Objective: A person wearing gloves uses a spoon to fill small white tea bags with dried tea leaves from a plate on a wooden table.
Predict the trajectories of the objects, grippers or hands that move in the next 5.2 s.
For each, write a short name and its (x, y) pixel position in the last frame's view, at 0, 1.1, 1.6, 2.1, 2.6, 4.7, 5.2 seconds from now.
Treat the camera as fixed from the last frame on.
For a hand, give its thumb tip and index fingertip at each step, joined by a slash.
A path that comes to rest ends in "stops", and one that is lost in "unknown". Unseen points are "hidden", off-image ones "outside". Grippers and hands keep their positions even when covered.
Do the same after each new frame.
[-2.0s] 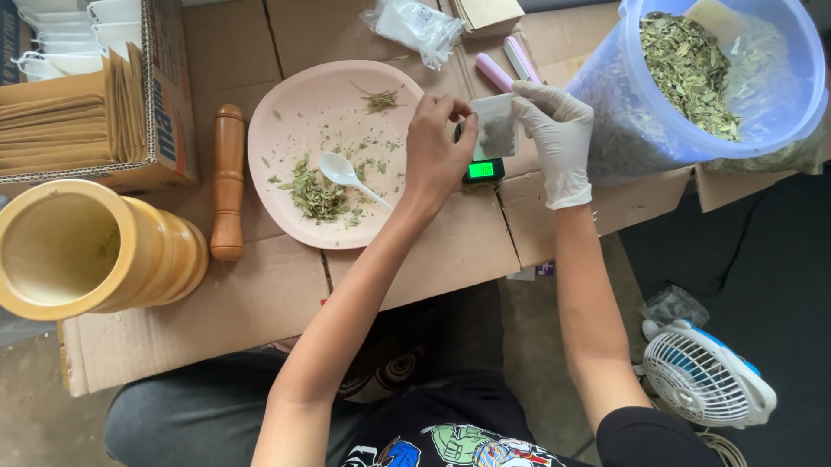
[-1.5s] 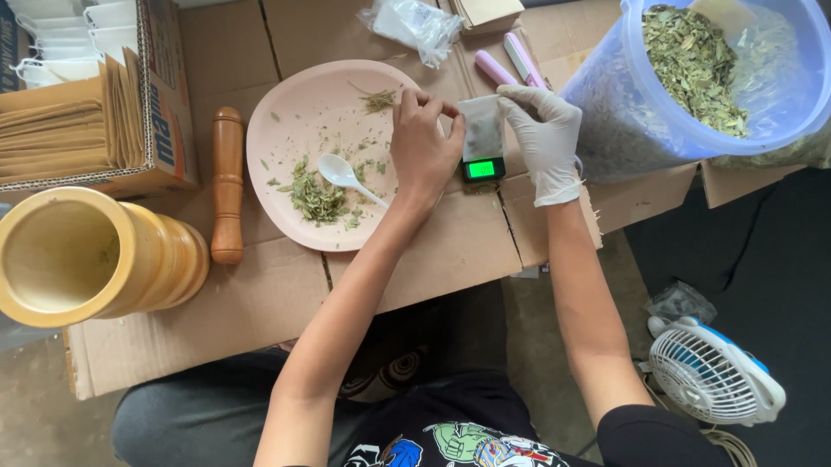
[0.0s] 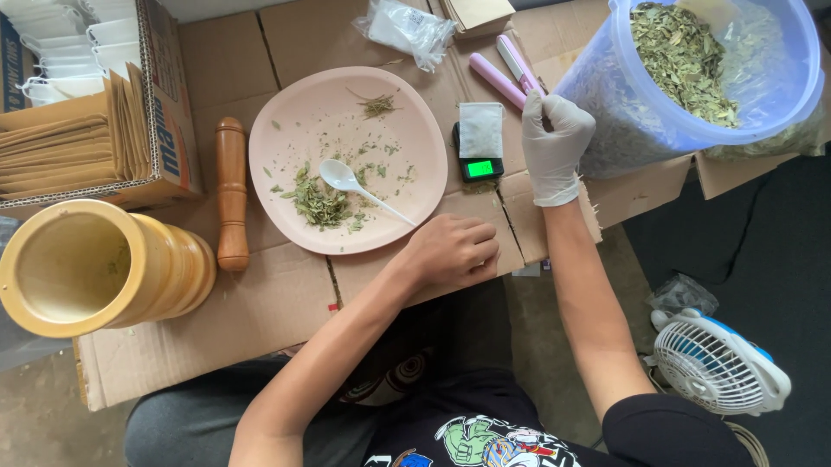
filled white tea bag: (480, 130) (480, 130) (480, 130) (484, 138) (483, 140) hidden outside
left hand: (497, 252)/(480, 256) (523, 229)/(515, 227) (475, 120)/(470, 108) (467, 116)/(463, 111) (465, 114)/(458, 118) unknown
right hand: (535, 93)/(536, 126) (525, 88)/(528, 105) (497, 107)/(501, 82) (497, 113)/(496, 84) (499, 113)/(498, 95) unknown

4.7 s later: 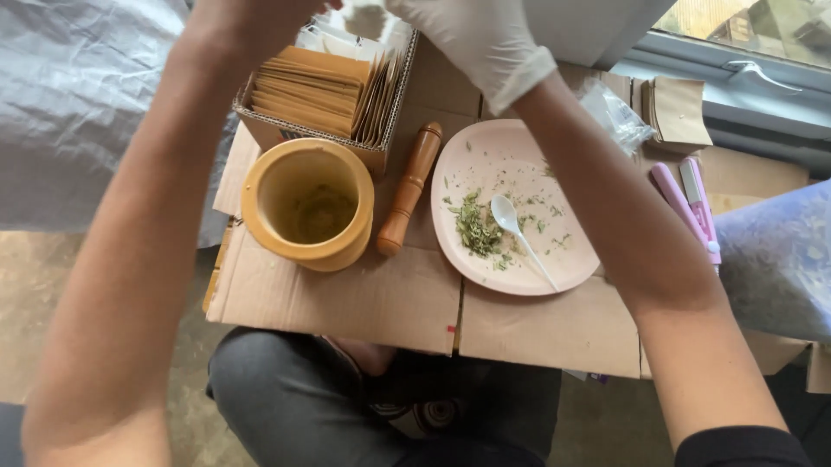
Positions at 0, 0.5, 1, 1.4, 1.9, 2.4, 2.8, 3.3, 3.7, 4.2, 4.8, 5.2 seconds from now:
filled white tea bag: hidden (332, 25) (337, 43) (346, 56) (341, 44) hidden hidden hidden hidden hidden hidden hidden
clear plastic pack of empty tea bags: (615, 117) (615, 117) (615, 117) (615, 117) (615, 117) (632, 130) (645, 142) (612, 128) (611, 128) (611, 135) (610, 131) (635, 129)

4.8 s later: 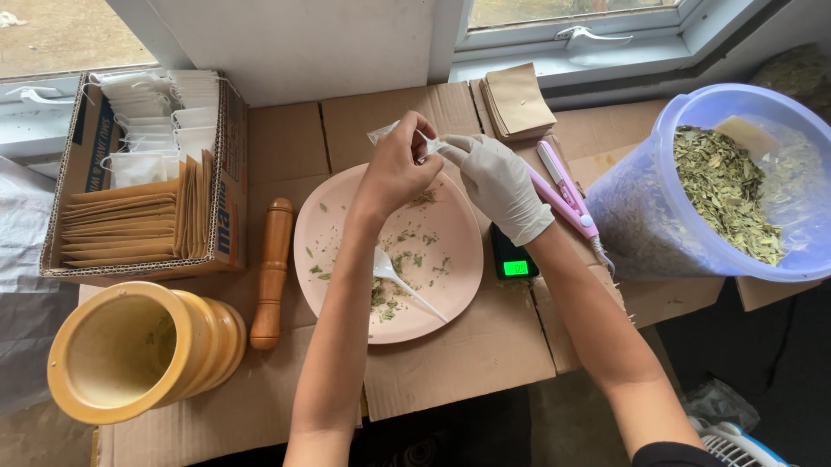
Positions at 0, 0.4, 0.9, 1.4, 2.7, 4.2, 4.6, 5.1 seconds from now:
clear plastic pack of empty tea bags: (413, 139) (427, 132) (436, 134) (441, 139) (437, 142) (415, 189) stops
empty white drawstring tea bag: hidden hidden hidden hidden hidden (494, 149) (465, 130) (461, 148)
left hand: (432, 165)/(433, 144) (413, 150)/(415, 67) (418, 144)/(431, 121) (410, 133)/(431, 116) (410, 147)/(420, 128) (463, 161)/(456, 171) (455, 144)/(437, 159) (467, 148)/(451, 158)
right hand: (460, 162)/(437, 151) (451, 146)/(454, 132) (462, 145)/(472, 141) (455, 144)/(464, 140) (478, 138)/(474, 136) (526, 127)/(532, 108) (456, 156)/(465, 148) (461, 150)/(472, 119)

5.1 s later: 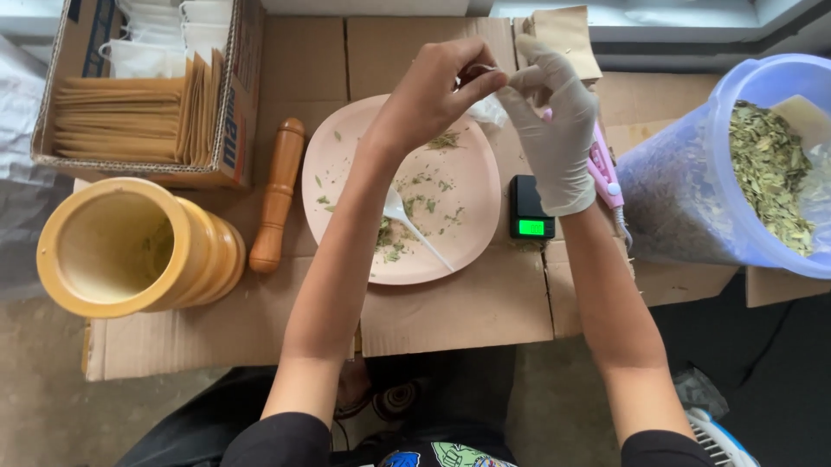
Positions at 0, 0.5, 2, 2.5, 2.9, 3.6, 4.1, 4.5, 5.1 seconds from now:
empty white drawstring tea bag: (501, 78) (485, 98) (370, 171) (370, 180) (372, 153) (392, 154) stops
left hand: (508, 78)/(488, 88) (484, 107)/(469, 103) (387, 196)/(377, 136) (389, 199)/(380, 151) (367, 170)/(372, 111) (403, 182)/(383, 135) (397, 170)/(386, 129) (388, 155)/(385, 112) (383, 165)/(386, 113)
right hand: (500, 82)/(520, 44) (498, 98)/(496, 99) (396, 170)/(403, 172) (392, 181)/(399, 173) (408, 162)/(391, 156) (413, 148)/(410, 144) (406, 145)/(408, 138) (408, 145)/(407, 141) (392, 163)/(393, 151)

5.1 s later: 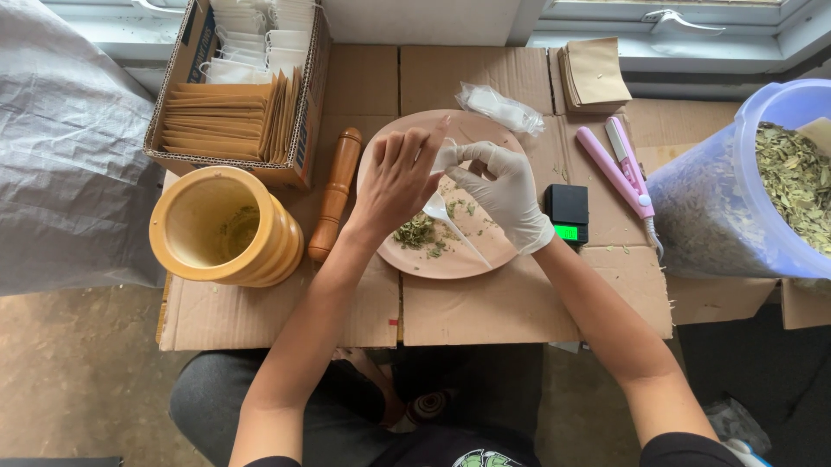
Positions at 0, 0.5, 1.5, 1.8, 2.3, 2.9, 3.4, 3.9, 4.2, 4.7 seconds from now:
empty white drawstring tea bag: (445, 157) (446, 157) (434, 147) (403, 133) (406, 140) (400, 134) (402, 135) (400, 135) stops
white plastic spoon: (449, 223) (449, 223) (449, 223) (446, 217) (445, 192) (464, 211) (438, 213) (442, 201) (420, 226) (426, 191)
small pile of crushed tea leaves: (415, 230) (415, 230) (415, 230) (415, 230) (415, 230) (415, 230) (415, 230) (415, 230) (398, 215) (413, 201)
left hand: (434, 172)/(444, 124) (437, 176)/(447, 123) (438, 158)/(438, 130) (408, 144)/(402, 113) (411, 147)/(408, 120) (404, 143)/(398, 115) (406, 142)/(400, 115) (406, 142)/(397, 113) (402, 141)/(393, 111) (402, 140)/(390, 110)
right hand: (446, 167)/(448, 157) (462, 166)/(452, 154) (474, 151)/(470, 147) (442, 231)/(472, 223) (462, 201)/(470, 201) (478, 214)/(482, 207) (452, 211)/(449, 205) (459, 196)/(459, 196) (433, 219)/(435, 219) (443, 189)/(441, 188)

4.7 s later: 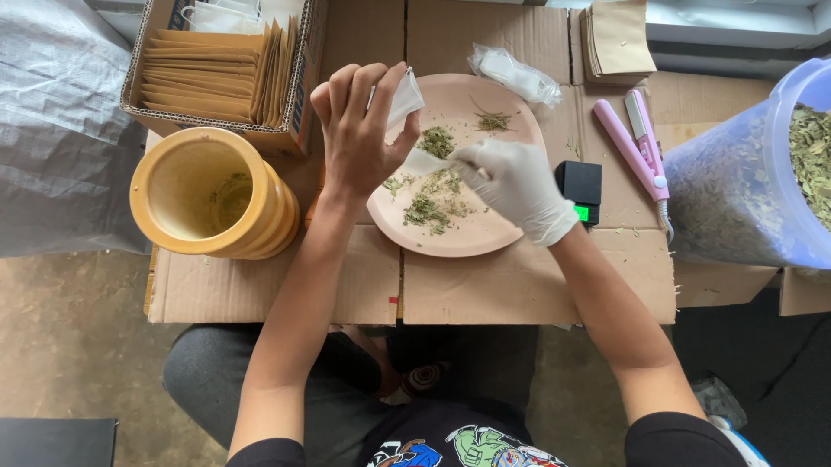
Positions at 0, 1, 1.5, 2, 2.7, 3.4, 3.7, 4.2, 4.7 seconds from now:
empty white drawstring tea bag: (405, 97) (389, 89) (392, 89) (393, 89) (386, 87) (399, 154) (409, 167) (414, 169) (416, 168)
white plastic spoon: (440, 163) (434, 189) (463, 214) (438, 205) (454, 129) (475, 118) (470, 133) (485, 146) (478, 138)
small pile of crushed tea leaves: (427, 175) (427, 158) (426, 158) (426, 159) (427, 159) (439, 162) (442, 164) (449, 170) (452, 170)
left hand: (413, 105)/(402, 70) (398, 97)/(384, 61) (399, 98)/(386, 62) (400, 100)/(388, 63) (396, 97)/(379, 60) (405, 166)/(399, 134) (414, 179)/(414, 146) (427, 181)/(418, 140) (433, 179)/(421, 141)
right hand: (454, 162)/(452, 160) (454, 192)/(433, 188) (481, 210)/(472, 213) (458, 206)/(442, 198) (486, 135)/(467, 121) (508, 117)/(481, 112) (498, 126)/(482, 131) (506, 144)/(492, 140) (507, 128)/(484, 131)

